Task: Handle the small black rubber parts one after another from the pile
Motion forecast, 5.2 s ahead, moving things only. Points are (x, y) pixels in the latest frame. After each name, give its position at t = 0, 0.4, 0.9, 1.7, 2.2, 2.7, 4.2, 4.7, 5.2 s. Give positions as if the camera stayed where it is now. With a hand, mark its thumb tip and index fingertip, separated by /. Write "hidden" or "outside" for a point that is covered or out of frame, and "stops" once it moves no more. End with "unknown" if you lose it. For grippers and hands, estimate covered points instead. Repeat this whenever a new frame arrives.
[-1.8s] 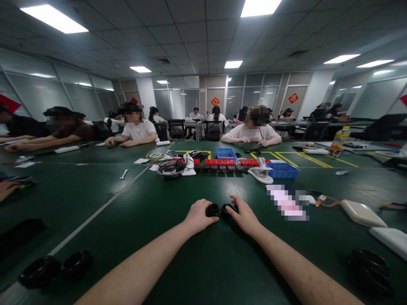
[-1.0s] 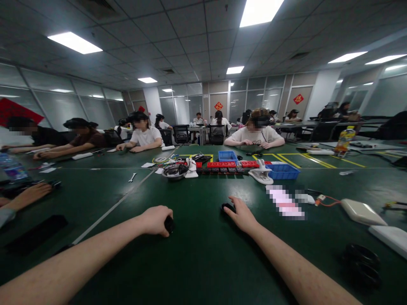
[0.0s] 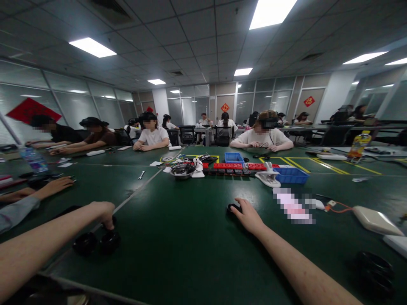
small black rubber ring: (234, 208) (233, 210) (230, 208) (173, 209) (130, 213) (108, 200) (105, 222) stops
left hand: (110, 226)/(109, 216) (214, 211)/(211, 192) (235, 215)/(231, 206) (175, 216)/(174, 208) (129, 218)/(129, 212) (112, 206)/(114, 197) (200, 219)/(202, 203) (242, 276)/(246, 243) unknown
right hand: (232, 206)/(234, 199) (238, 200)/(238, 195) (237, 200)/(236, 195) (237, 201)/(239, 194) (236, 202)/(238, 194) (236, 202)/(236, 196) (237, 197)/(237, 191) (403, 233)/(400, 222) (389, 280)/(372, 256)

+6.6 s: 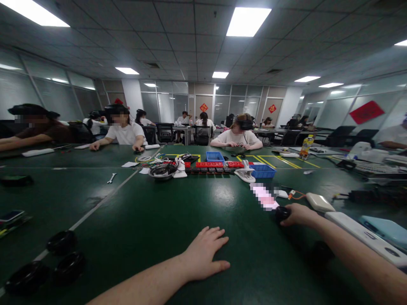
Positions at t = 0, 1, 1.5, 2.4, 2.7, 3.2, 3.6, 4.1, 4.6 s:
black rubber ring with raised collar: (282, 213) (207, 209) (203, 204) (203, 205) (204, 205) (207, 204) stops
left hand: (231, 270)/(232, 238) (207, 216)/(198, 193) (202, 217)/(200, 196) (204, 210)/(205, 199) (206, 210)/(203, 201) (209, 208)/(207, 199) (208, 209)/(211, 198) stops
right hand: (284, 222)/(284, 215) (204, 217)/(210, 211) (211, 218)/(207, 195) (207, 215)/(204, 209) (204, 217)/(208, 208) (206, 215)/(207, 201) (212, 215)/(209, 208) stops

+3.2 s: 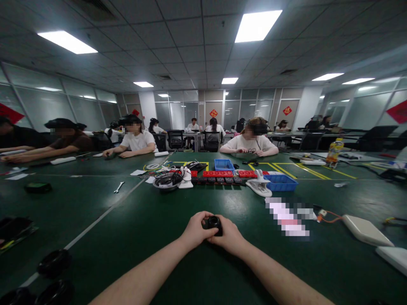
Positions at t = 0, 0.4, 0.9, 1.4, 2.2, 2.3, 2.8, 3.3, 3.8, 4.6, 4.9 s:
right hand: (211, 239)/(212, 221) (218, 239)/(215, 229) (216, 239)/(212, 229) (216, 239)/(213, 230) (216, 239)/(215, 230) (215, 239)/(217, 231) (212, 232)/(218, 229) (216, 242)/(209, 228) stops

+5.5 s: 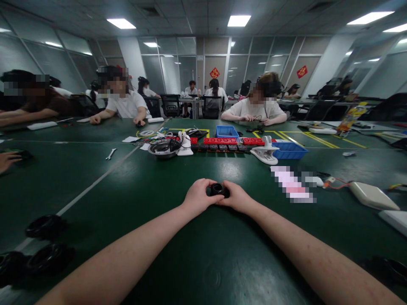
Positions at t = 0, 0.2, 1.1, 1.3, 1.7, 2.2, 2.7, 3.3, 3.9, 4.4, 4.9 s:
right hand: (216, 202)/(221, 194) (217, 196)/(224, 192) (221, 208)/(218, 200) (222, 208)/(218, 199) (222, 208)/(218, 199) (222, 208)/(218, 200) (220, 208)/(223, 198) (217, 197)/(224, 195) (217, 210)/(215, 189) (220, 206)/(213, 195) (219, 206)/(213, 196)

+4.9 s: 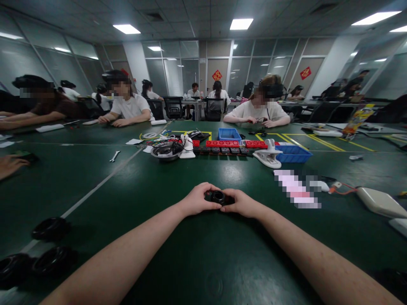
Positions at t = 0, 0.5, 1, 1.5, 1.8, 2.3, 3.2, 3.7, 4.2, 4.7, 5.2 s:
right hand: (222, 211)/(215, 200) (222, 211)/(219, 201) (218, 205)/(225, 199) (218, 209)/(222, 195) (223, 214)/(217, 200) (222, 213)/(218, 202) (222, 212)/(219, 201) (218, 206)/(224, 198) (220, 209)/(220, 185) (224, 216)/(219, 205) (224, 214)/(220, 206)

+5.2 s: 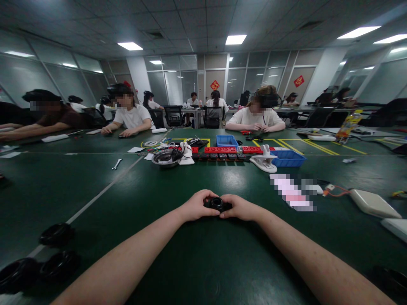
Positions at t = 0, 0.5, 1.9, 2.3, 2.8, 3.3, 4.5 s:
left hand: (218, 213)/(218, 200) (221, 214)/(218, 201) (218, 205)/(216, 190) (216, 206)/(217, 191) (218, 204)/(214, 194) (220, 203)/(212, 193) (219, 203)/(219, 192)
right hand: (221, 217)/(217, 210) (221, 218)/(218, 209) (222, 213)/(213, 189) (219, 210)/(212, 201) (217, 211)/(216, 202) (214, 205)/(221, 202) (220, 209)/(213, 199)

